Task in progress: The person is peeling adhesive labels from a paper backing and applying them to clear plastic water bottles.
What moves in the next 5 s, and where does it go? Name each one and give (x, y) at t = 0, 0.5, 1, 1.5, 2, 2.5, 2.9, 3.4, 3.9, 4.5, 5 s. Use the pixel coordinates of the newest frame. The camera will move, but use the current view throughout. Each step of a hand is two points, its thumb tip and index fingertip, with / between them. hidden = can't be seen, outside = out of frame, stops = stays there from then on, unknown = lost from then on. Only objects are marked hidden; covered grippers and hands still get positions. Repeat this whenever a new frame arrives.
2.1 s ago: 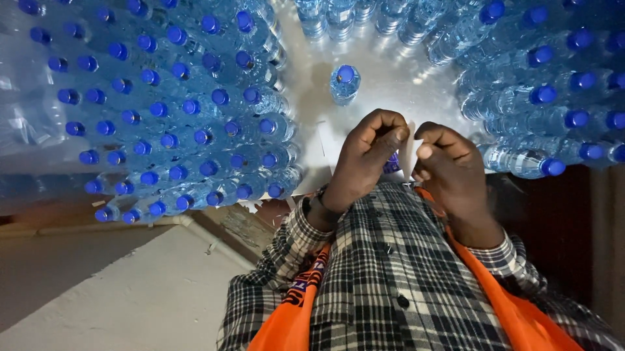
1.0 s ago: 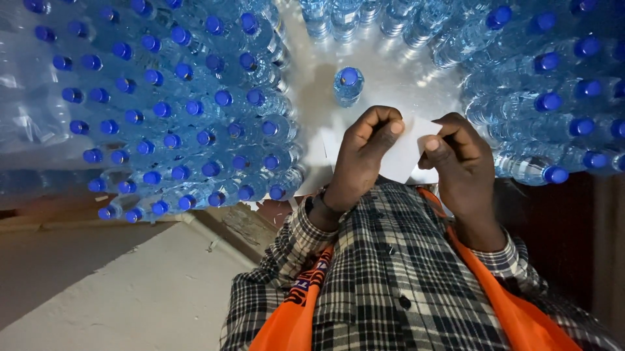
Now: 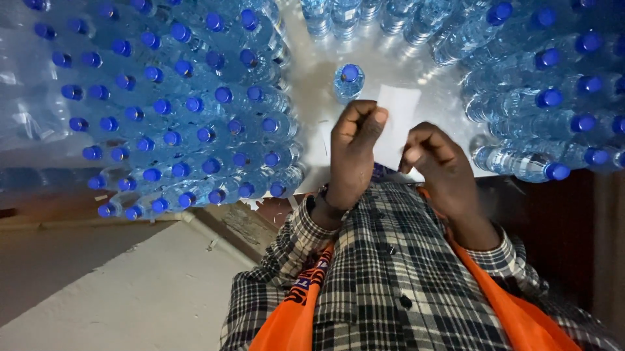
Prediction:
purple adhesive label: (394, 125) (413, 107) (442, 116) (422, 96) (432, 107) (437, 146) (423, 130) (414, 147) (504, 102) (357, 116) (410, 107)
left hand: (380, 110)/(386, 116) (394, 129)/(394, 129) (402, 132)/(387, 120) (395, 128)/(394, 123) (400, 133)/(404, 135) (424, 149)/(416, 122) (416, 139)/(418, 122) (406, 133)/(411, 132) (337, 196)/(333, 184) (342, 128)/(353, 132) (363, 92)/(335, 76)
right hand: (410, 148)/(405, 145) (410, 156)/(410, 155) (409, 156)/(409, 162) (417, 139)/(412, 141) (423, 145)/(422, 153) (449, 127)/(447, 125) (435, 139)/(437, 128) (429, 144)/(422, 140) (530, 107)/(536, 110) (377, 144)/(390, 111) (430, 102)/(442, 101)

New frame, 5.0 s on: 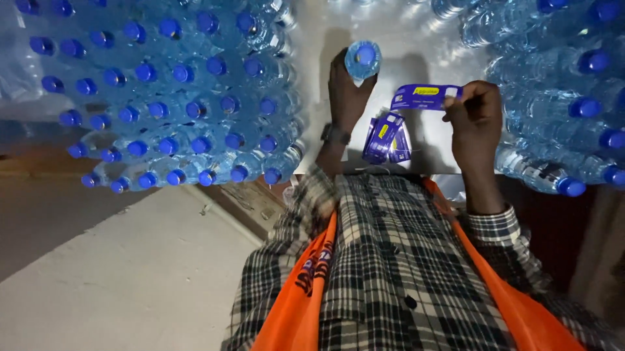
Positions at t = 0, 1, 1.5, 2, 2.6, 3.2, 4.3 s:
purple adhesive label: (426, 97) (373, 101) (371, 103) (372, 98) (367, 106) (368, 120) (363, 135)
clear water bottle with blue cap: (362, 61) (374, 67) (374, 67) (371, 66) (362, 76) (356, 74) (343, 71)
left hand: (375, 71)/(346, 49) (357, 94)/(354, 101) (359, 95)/(355, 102) (362, 96)/(360, 102) (354, 75)/(365, 73) (331, 66)/(363, 61) (373, 101)/(339, 58)
right hand: (449, 94)/(463, 94) (392, 94)/(398, 100) (386, 94)/(392, 98) (390, 83)/(389, 84) (384, 95)/(372, 94) (398, 103)/(383, 87) (359, 154)/(355, 87)

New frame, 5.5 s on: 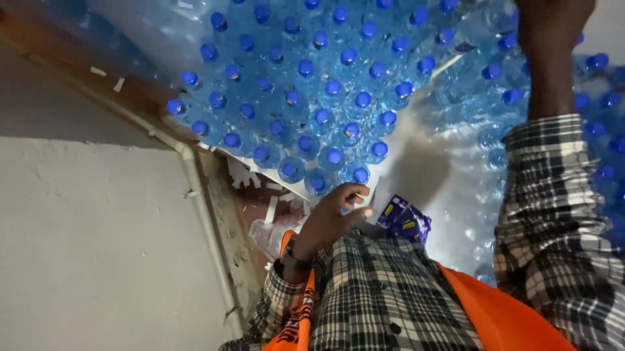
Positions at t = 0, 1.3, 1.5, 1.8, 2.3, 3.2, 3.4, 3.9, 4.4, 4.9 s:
purple adhesive label: hidden (393, 197) (389, 195) (396, 185) (395, 181) (396, 185) (398, 187) (392, 181) (397, 176) (400, 181)
left hand: (369, 209)/(369, 193) (345, 186)/(350, 179) (358, 189)/(362, 181) (380, 185)/(383, 176) (395, 170)/(396, 162) (374, 158)/(380, 162) (374, 156)/(383, 161) (384, 159)/(391, 162) (390, 163)/(396, 164) (392, 160)/(400, 163)

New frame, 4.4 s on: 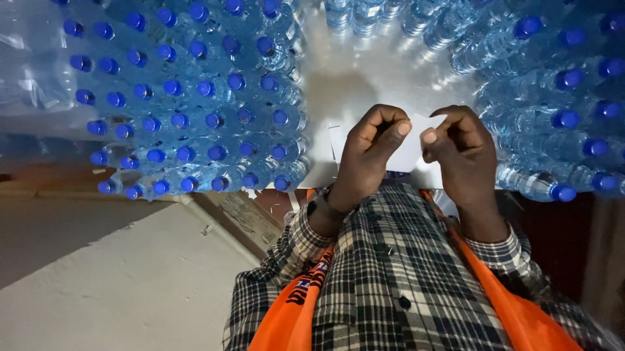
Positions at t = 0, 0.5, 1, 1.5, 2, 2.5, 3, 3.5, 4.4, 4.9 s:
purple adhesive label: (410, 141) (414, 148) (414, 125) (442, 105) (437, 107) (425, 105) (449, 118) (430, 121) (440, 108) (435, 116)
left hand: (404, 126)/(411, 128) (407, 123)/(416, 128) (394, 128)/(397, 129) (394, 156)/(402, 151) (391, 148)/(398, 150) (394, 153)/(398, 151) (411, 160)/(416, 165) (407, 148)/(412, 152) (405, 145)/(413, 146) (403, 147)/(409, 148)
right hand: (431, 129)/(433, 123) (432, 139)/(432, 136) (433, 141)/(430, 138) (441, 147)/(436, 142) (433, 156)/(427, 151) (429, 162)/(422, 159) (428, 158)/(430, 153) (425, 147)/(429, 147) (417, 155)/(414, 152) (437, 139)/(437, 138)

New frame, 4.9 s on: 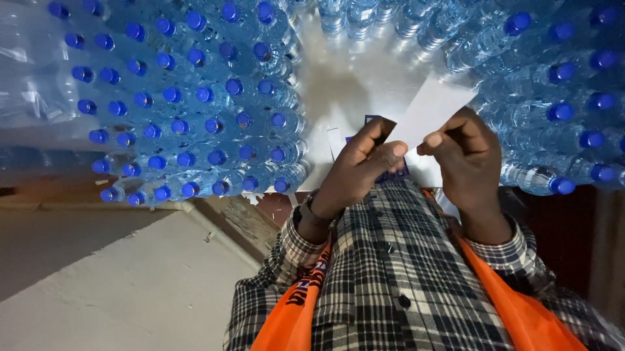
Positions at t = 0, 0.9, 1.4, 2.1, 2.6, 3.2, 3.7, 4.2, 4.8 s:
purple adhesive label: (430, 113) (413, 138) (405, 152) (411, 164) (415, 173) (418, 178) (419, 176) (421, 141) (435, 138)
left hand: (399, 144)/(405, 145) (400, 137)/(396, 142) (403, 138)/(398, 140) (413, 152)/(403, 154) (412, 163)/(416, 148) (417, 158)/(415, 149) (425, 159)/(423, 153) (422, 138)/(408, 125) (419, 133)/(419, 132)
right hand: (432, 136)/(432, 135) (418, 150)/(416, 140) (427, 140)/(429, 139) (446, 149)/(444, 145) (447, 153)/(450, 155) (452, 168)/(448, 166) (442, 169)/(439, 171) (436, 138)/(438, 147) (451, 135)/(450, 145)

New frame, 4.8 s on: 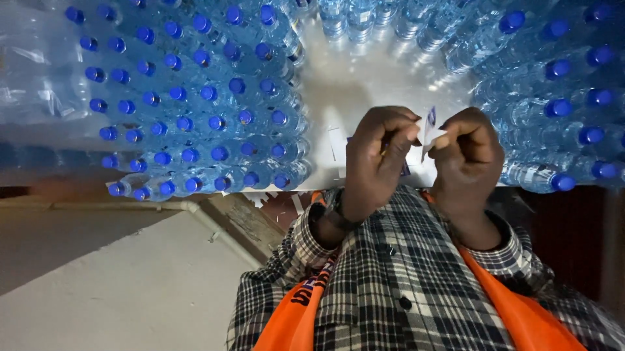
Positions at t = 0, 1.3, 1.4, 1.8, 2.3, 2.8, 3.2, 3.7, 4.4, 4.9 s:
purple adhesive label: (429, 133) (455, 157) (459, 161) (426, 134) (371, 108) (457, 92) (427, 145) (382, 132) (358, 116) (360, 111)
white backing paper strip: hidden hidden hidden (445, 141) (404, 193) hidden hidden hidden hidden hidden
clear water bottle with blue cap: hidden hidden hidden hidden (360, 13) (360, 13) (358, 19) (379, 80) (358, 74) (358, 74)
left hand: (412, 126)/(413, 126) (453, 155)/(450, 152) (454, 149)/(451, 146) (407, 124)/(408, 120) (343, 109)/(340, 109) (409, 106)/(390, 71) (374, 38)/(354, 27) (377, 92)/(365, 99) (340, 112)/(335, 112) (345, 105)/(338, 111)
right hand: (445, 129)/(445, 141) (480, 143)/(461, 147) (492, 140)/(473, 146) (476, 114)/(462, 117) (411, 184)/(420, 169) (463, 123)/(477, 120) (449, 138)/(446, 137) (399, 129)/(402, 125) (377, 107)/(383, 108) (379, 100)/(383, 102)

